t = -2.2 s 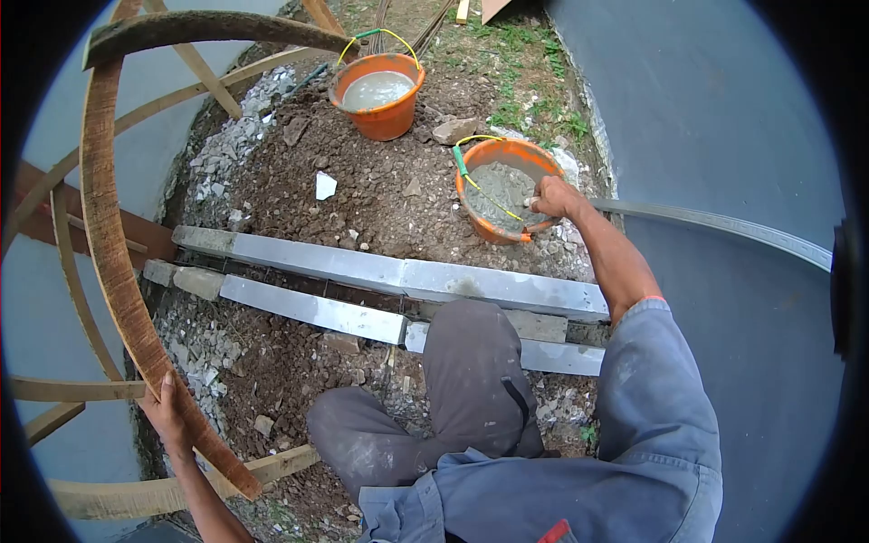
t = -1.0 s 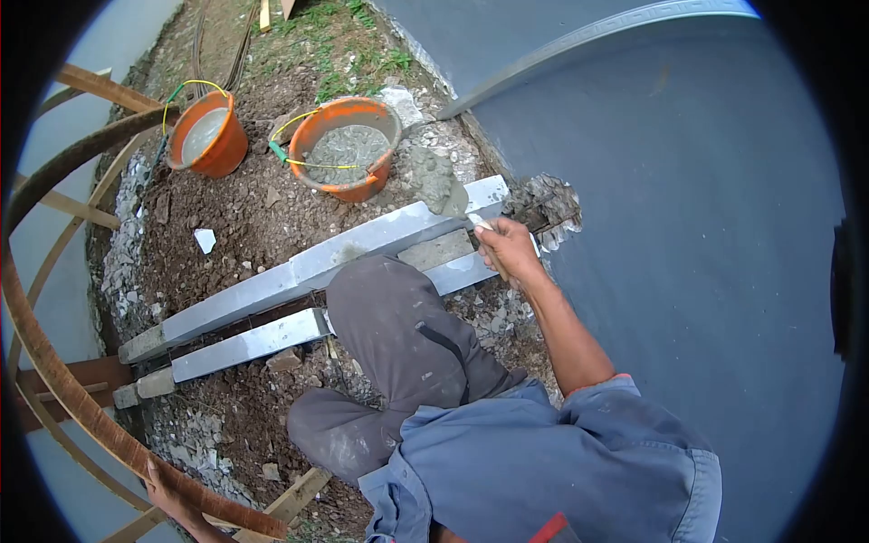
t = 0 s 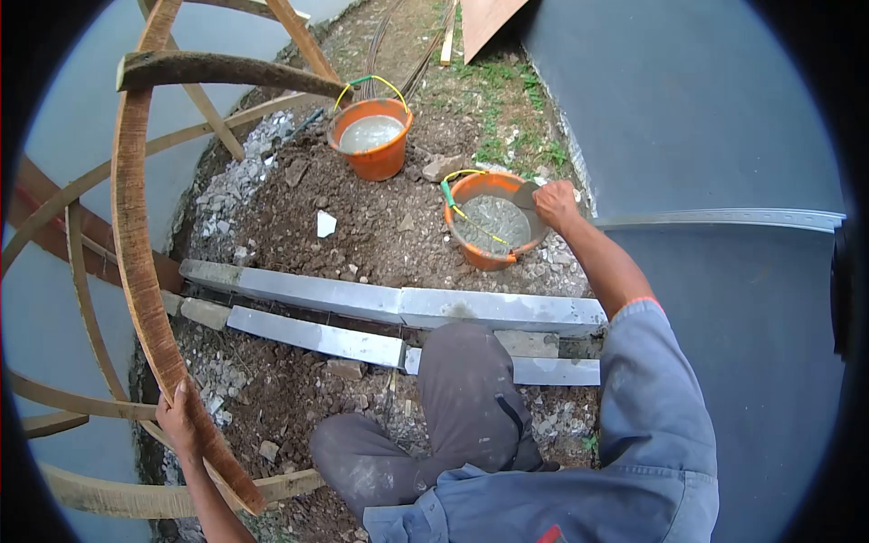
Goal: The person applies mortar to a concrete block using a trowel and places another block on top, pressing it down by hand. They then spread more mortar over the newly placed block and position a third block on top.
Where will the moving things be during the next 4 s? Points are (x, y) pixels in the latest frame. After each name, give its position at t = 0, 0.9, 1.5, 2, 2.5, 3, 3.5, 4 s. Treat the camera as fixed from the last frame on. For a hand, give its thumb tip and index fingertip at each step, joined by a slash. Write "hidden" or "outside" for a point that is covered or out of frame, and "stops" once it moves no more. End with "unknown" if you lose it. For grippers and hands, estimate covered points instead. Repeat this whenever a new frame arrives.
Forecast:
wooden-handled masonry trowel: (530, 195) (519, 226) (550, 229) (606, 352) (603, 293) (529, 205) (509, 224) (511, 228)
right hand: (542, 206)/(545, 210) (531, 230)/(537, 227) (569, 254)/(574, 254) (605, 365)/(595, 371) (601, 326)/(603, 326) (544, 212)/(545, 213) (518, 222)/(519, 216) (516, 231)/(523, 226)

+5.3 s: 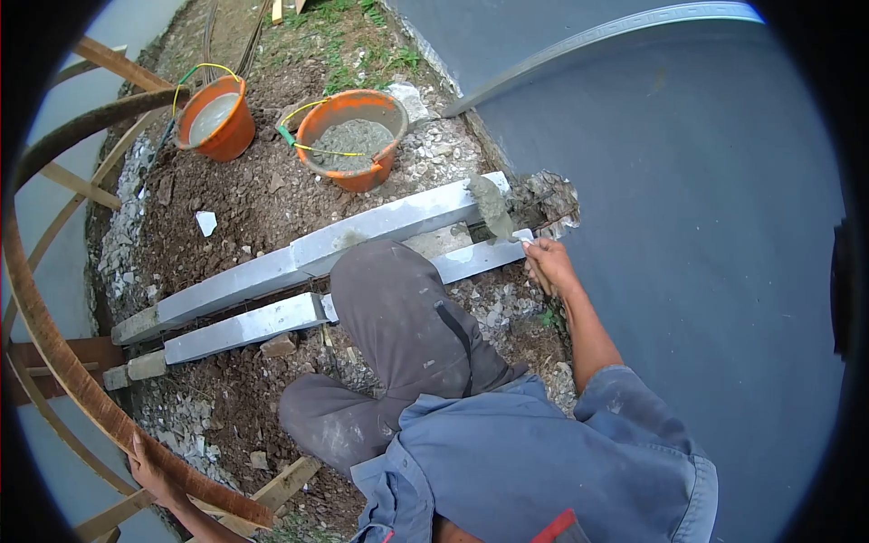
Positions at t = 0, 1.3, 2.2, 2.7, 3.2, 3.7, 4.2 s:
wooden-handled masonry trowel: (505, 221) (466, 176) (426, 181) (432, 124) (570, 311) (669, 382) (646, 277)
left hand: (132, 436)/(137, 432) (133, 445)/(132, 441) (333, 501)/(316, 512) (208, 262)/(219, 244) (309, 479)/(307, 477) (234, 264)/(228, 290) (323, 65)/(306, 90)
right hand: (524, 242)/(524, 252) (464, 213)/(473, 216) (434, 221)/(443, 227) (438, 179)/(454, 176) (593, 358)/(605, 352) (667, 447)/(670, 436) (666, 371)/(667, 362)

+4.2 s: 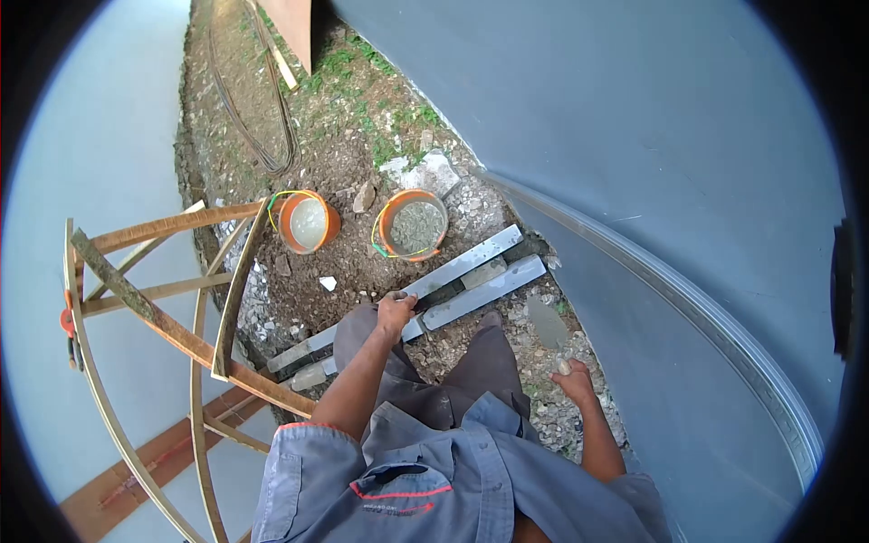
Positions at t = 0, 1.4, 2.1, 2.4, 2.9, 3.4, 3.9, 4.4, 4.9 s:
wooden-handled masonry trowel: (554, 337) (509, 392) (483, 291) (435, 313) (455, 371) (450, 370) (480, 335) (495, 313) (507, 290)
orange mortar bucket with broken rim: (413, 225) (416, 223) (443, 274) (480, 314) (458, 378) (491, 357) (513, 328) (525, 307) (532, 304)
left hand: (415, 295)/(410, 299) (393, 219)/(392, 223) (410, 260)/(419, 267) (416, 318)/(442, 312) (402, 362)/(417, 358) (452, 361)/(467, 357) (476, 352)/(493, 351) (500, 345)/(517, 351) (508, 337)/(522, 343)
right hand: (551, 377)/(560, 371) (483, 418)/(498, 423) (483, 351)/(491, 336) (438, 379)/(440, 360) (449, 448)/(460, 442) (473, 430)/(480, 400) (517, 375)/(518, 354) (527, 337)/(524, 319) (533, 317)/(530, 299)

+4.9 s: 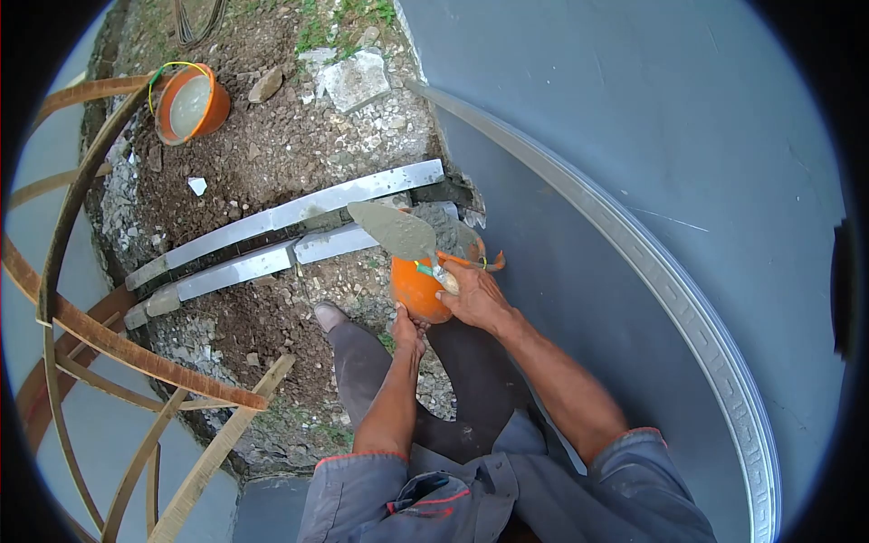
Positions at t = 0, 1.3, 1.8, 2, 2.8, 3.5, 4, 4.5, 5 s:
wooden-handled masonry trowel: (413, 244) (393, 217) (393, 211) (393, 208) (418, 231) (442, 261) (402, 299) (345, 250) (357, 319)
orange mortar bucket with broken rim: (437, 266) (438, 258) (436, 261) (436, 259) (432, 263) (383, 321) (346, 328) (311, 340) (299, 345)
left hand: (396, 301)/(413, 312) (391, 288)/(405, 302) (390, 288)/(403, 301) (392, 287)/(404, 301) (379, 289)/(386, 301) (259, 311)/(294, 298) (335, 382)/(315, 343) (293, 359)/(273, 347) (291, 371)/(270, 357)
right hand: (442, 295)/(444, 267) (424, 265)/(429, 244) (425, 265)/(429, 241) (424, 261)/(427, 237) (437, 299)/(448, 263) (414, 359)/(420, 324) (356, 376)/(366, 349) (358, 359)/(366, 336) (396, 319)/(400, 313)

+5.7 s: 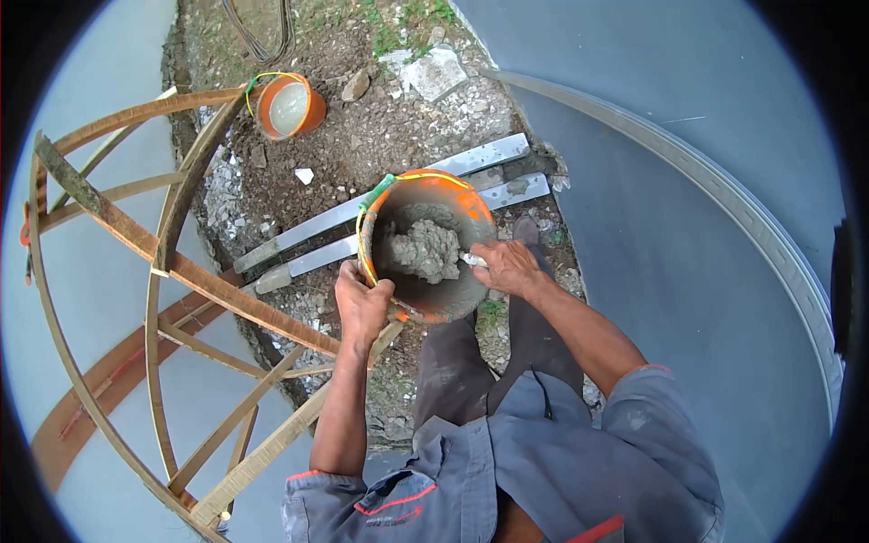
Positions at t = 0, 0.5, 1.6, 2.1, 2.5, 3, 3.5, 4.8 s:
wooden-handled masonry trowel: (445, 254) (526, 216) (490, 217) (449, 244) (517, 221) (549, 193) (479, 203) (551, 197)
orange mortar bucket with broken rim: (425, 246) (436, 230) (454, 222) (433, 231) (429, 227) (422, 244) (444, 225) (430, 243)
left hand: (384, 279)/(373, 275) (404, 263)/(392, 260) (436, 221)/(421, 220) (395, 252)/(384, 258) (395, 254)/(384, 260) (392, 262)/(380, 271) (429, 213)/(411, 218) (393, 264)/(383, 273)
right hand: (481, 269)/(482, 255) (551, 245)/(555, 239) (520, 221)/(518, 212) (492, 258)/(490, 243) (555, 249)/(557, 237) (552, 213)/(555, 215) (509, 212)/(509, 198) (561, 223)/(562, 219)

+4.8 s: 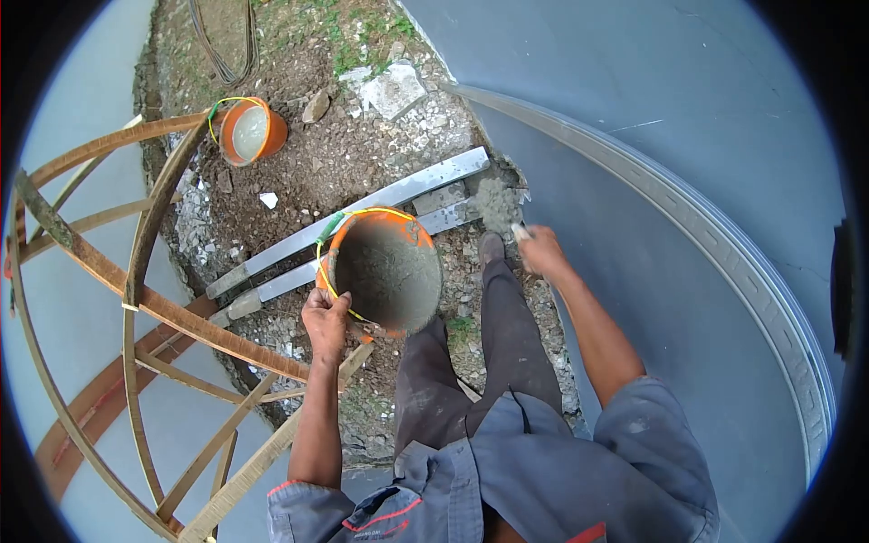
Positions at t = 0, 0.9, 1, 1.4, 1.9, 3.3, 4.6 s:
wooden-handled masonry trowel: (506, 214) (426, 246) (414, 259) (393, 288) (477, 231) (474, 240) (220, 363)
orange mortar bucket with broken rim: (380, 271) (381, 262) (386, 261) (373, 268) (360, 276) (363, 287) (255, 370)
left hand: (344, 294)/(335, 304) (367, 251)/(346, 262) (356, 251)/(336, 265) (330, 289)/(317, 305) (325, 299)/(316, 312) (327, 304)/(317, 318) (203, 378)/(192, 387)
right hand: (517, 240)/(519, 236) (457, 253)/(446, 237) (464, 272)/(448, 254) (445, 307)/(432, 282) (492, 259)/(491, 246) (511, 272)/(501, 262) (280, 387)/(266, 370)

